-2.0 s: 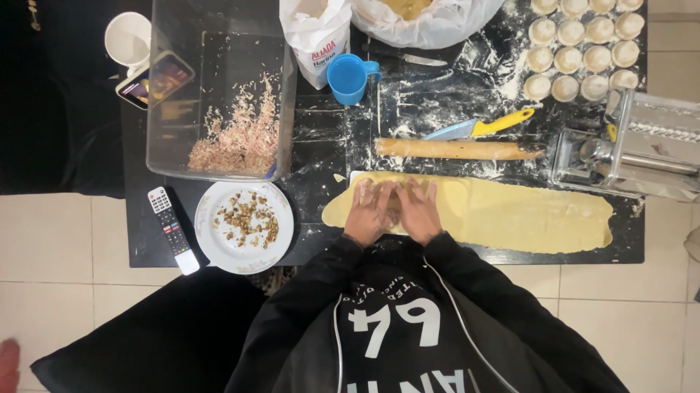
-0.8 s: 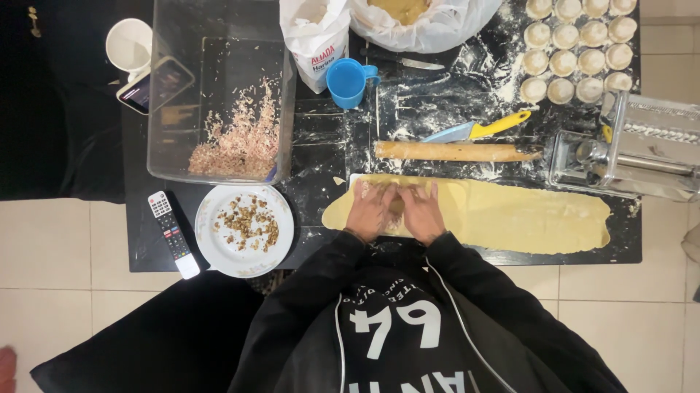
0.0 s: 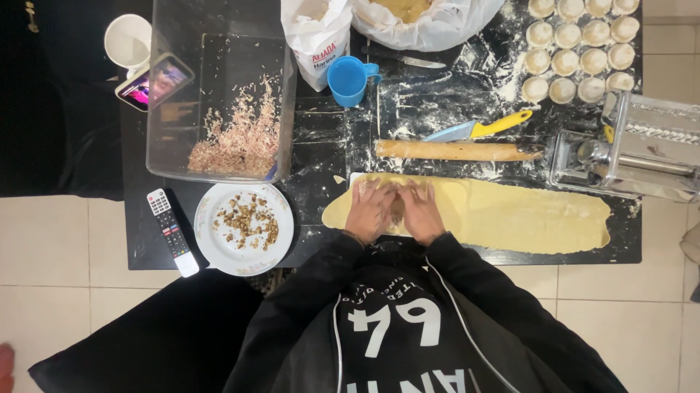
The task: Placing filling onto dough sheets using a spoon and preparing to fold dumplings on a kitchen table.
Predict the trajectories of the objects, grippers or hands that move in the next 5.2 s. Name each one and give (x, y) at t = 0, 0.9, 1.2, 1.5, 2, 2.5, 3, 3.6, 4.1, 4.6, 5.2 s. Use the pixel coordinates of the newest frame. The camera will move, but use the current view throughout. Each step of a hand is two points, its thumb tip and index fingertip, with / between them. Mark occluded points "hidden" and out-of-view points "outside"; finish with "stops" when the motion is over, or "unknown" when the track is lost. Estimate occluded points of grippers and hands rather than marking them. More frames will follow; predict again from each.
left hand: (390, 213)/(394, 190) (390, 216)/(393, 190) (392, 212)/(393, 186) (393, 212)/(392, 184) (390, 213)/(395, 191) (394, 214)/(394, 189) (385, 208)/(384, 174) (390, 213)/(391, 179) (393, 211)/(392, 176) (393, 215)/(391, 182) (388, 212)/(389, 186)

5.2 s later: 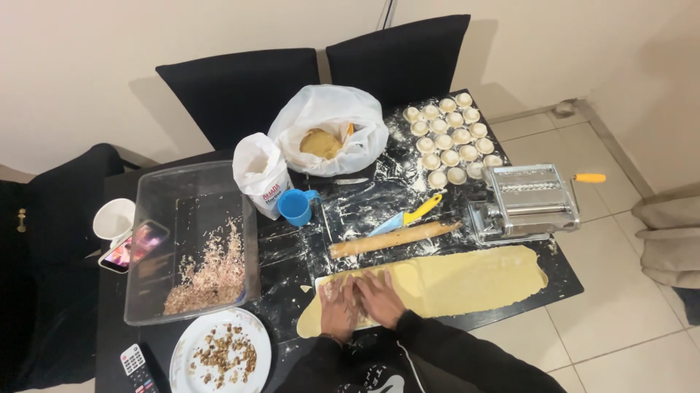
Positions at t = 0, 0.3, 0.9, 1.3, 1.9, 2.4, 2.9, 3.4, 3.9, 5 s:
blue-handled metal spoon: (241, 297) (241, 297) (241, 297) (241, 297) (241, 297) (228, 282) (216, 269) (223, 276) (231, 267) (359, 250)
left hand: (355, 302)/(350, 277) (362, 307)/(350, 275) (362, 306)/(354, 276) (360, 306)/(352, 275) (309, 294)/(299, 273) (225, 313)/(200, 301) (222, 310)/(208, 298) (226, 307)/(206, 299) (226, 307)/(202, 300) (303, 295)/(287, 276)
right hand: (362, 299)/(358, 278) (356, 299)/(356, 280) (368, 295)/(363, 278) (374, 293)/(364, 280) (324, 286)/(325, 282) (242, 297)/(238, 289) (213, 255)/(215, 254) (214, 265)/(216, 261) (239, 237)/(235, 239) (382, 236)/(378, 233)

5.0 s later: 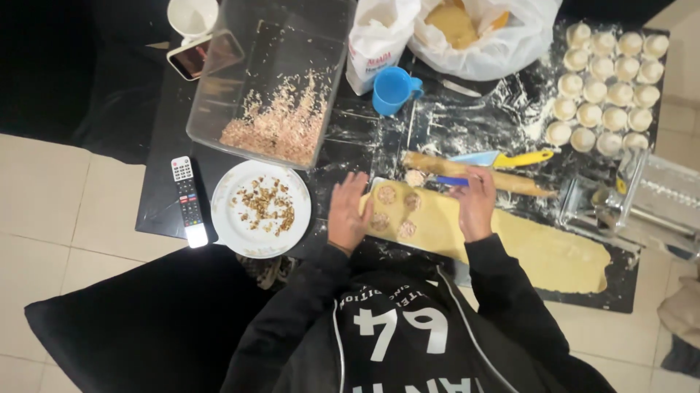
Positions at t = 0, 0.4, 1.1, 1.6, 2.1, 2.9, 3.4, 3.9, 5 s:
blue-handled metal spoon: (440, 179) (444, 211) (441, 219) (445, 219) (455, 221) (451, 219) (455, 220) (450, 218) (438, 225)
left hand: (370, 201)/(363, 176) (410, 231)/(404, 199) (430, 237)/(428, 206) (428, 235)/(428, 205) (424, 230)/(428, 203) (419, 233)/(432, 207) (417, 220)/(427, 201) (415, 211)/(411, 208) (399, 219)/(405, 207)
right hand: (470, 175)/(466, 170) (471, 213)/(468, 209) (466, 222)/(462, 219) (471, 222)/(468, 217) (483, 223)/(479, 216) (465, 222)/(469, 215) (475, 225)/(477, 219) (470, 230)/(465, 229) (446, 236)/(444, 225)

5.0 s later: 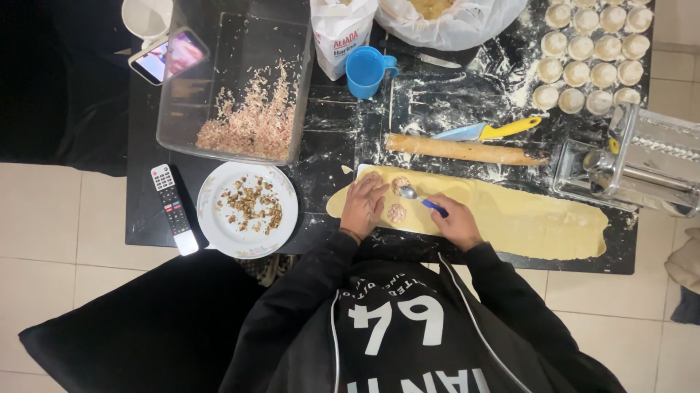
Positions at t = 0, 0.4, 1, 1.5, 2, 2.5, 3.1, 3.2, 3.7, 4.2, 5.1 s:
left hand: (382, 200)/(387, 186) (385, 204)/(390, 194) (400, 192)/(383, 156) (393, 198)/(388, 170) (397, 206)/(394, 182) (394, 205)/(396, 190) (400, 208)/(404, 193) (398, 207)/(404, 194) (396, 207)/(397, 185) (397, 210)/(399, 183) (394, 202)/(401, 180)
right hand: (432, 212)/(429, 201) (429, 210)/(427, 198) (426, 206)/(421, 192) (425, 204)/(420, 188) (431, 210)/(424, 195) (434, 210)/(428, 195) (437, 211)/(432, 196) (437, 210)/(431, 196) (429, 210)/(423, 195) (425, 206)/(420, 192) (433, 208)/(430, 194)

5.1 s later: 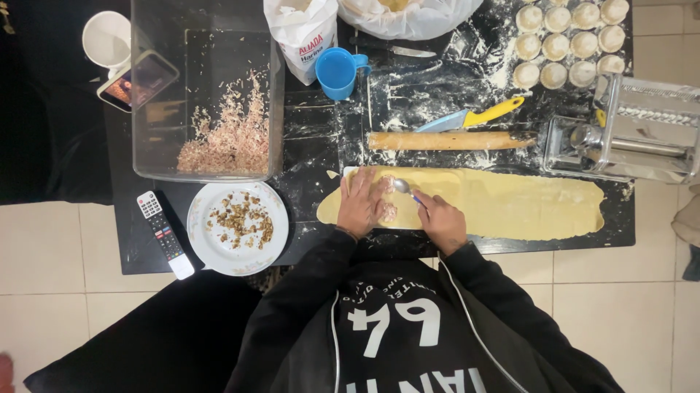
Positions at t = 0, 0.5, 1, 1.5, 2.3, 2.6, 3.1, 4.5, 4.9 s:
blue-handled metal spoon: (411, 194) (410, 198) (414, 195) (417, 192) (407, 188) (409, 188) (423, 183) (402, 174) (299, 136)
left hand: (382, 202)/(386, 180) (379, 204)/(383, 184) (380, 208)/(385, 191) (381, 207)/(388, 190) (380, 203)/(383, 181) (379, 205)/(384, 180) (381, 205)/(382, 181) (342, 190)/(329, 159) (213, 164)/(201, 150)
right hand: (420, 205)/(415, 191) (420, 210)/(415, 196) (424, 206)/(418, 192) (426, 204)/(421, 189) (416, 200)/(410, 185) (417, 199)/(412, 185) (428, 193)/(425, 178) (410, 184)/(408, 172) (317, 144)/(307, 130)

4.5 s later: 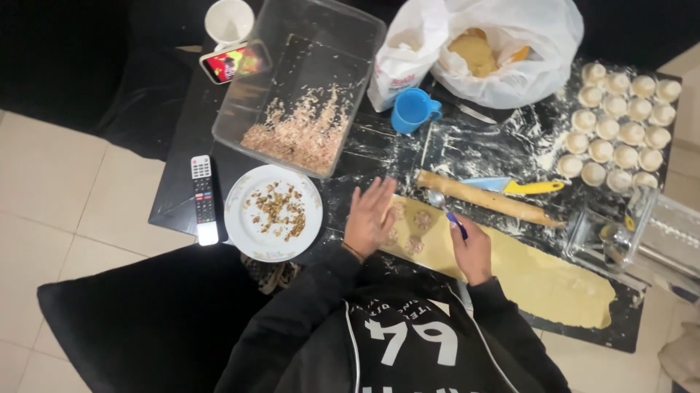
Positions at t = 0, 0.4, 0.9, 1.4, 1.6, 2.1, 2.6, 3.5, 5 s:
blue-handled metal spoon: (447, 213) (376, 151) (307, 134) (304, 149) (301, 152) (304, 145) (314, 138) (314, 145) (323, 140)
left hand: (395, 210)/(393, 179) (288, 152)/(284, 136) (285, 135)/(281, 133) (269, 124)/(256, 108) (265, 124)/(255, 110) (266, 128)/(257, 112) (294, 126)/(277, 107) (301, 127)/(278, 101) (279, 124)/(270, 130)
right hand: (453, 225)/(454, 213) (390, 162)/(385, 148) (315, 134)/(315, 133) (313, 148)/(309, 147) (310, 150)/(307, 150) (306, 146)/(305, 144) (311, 139)/(312, 138) (319, 146)/(318, 143) (334, 145)/(329, 137)

